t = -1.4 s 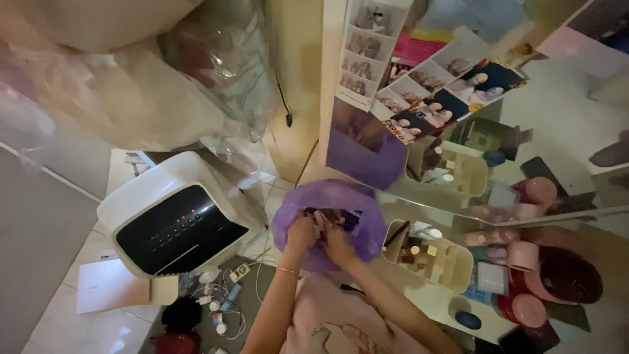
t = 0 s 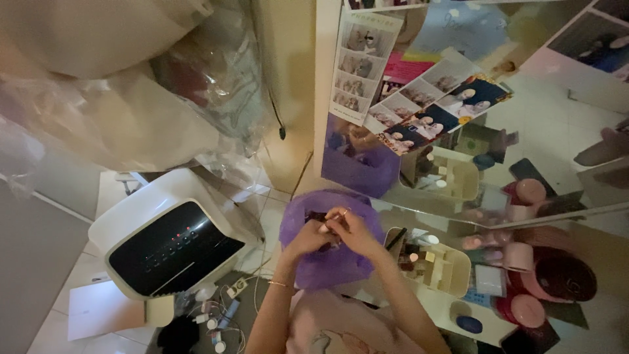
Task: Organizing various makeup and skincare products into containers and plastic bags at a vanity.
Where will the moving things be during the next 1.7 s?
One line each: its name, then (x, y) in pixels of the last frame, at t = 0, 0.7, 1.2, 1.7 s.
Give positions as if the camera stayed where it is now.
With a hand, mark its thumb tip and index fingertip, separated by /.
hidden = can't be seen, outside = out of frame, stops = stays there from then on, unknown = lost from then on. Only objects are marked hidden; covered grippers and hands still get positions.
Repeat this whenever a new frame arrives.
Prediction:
right hand: (329, 221)/(329, 218) (334, 220)/(338, 213) (361, 204)/(361, 189) (339, 221)/(335, 205)

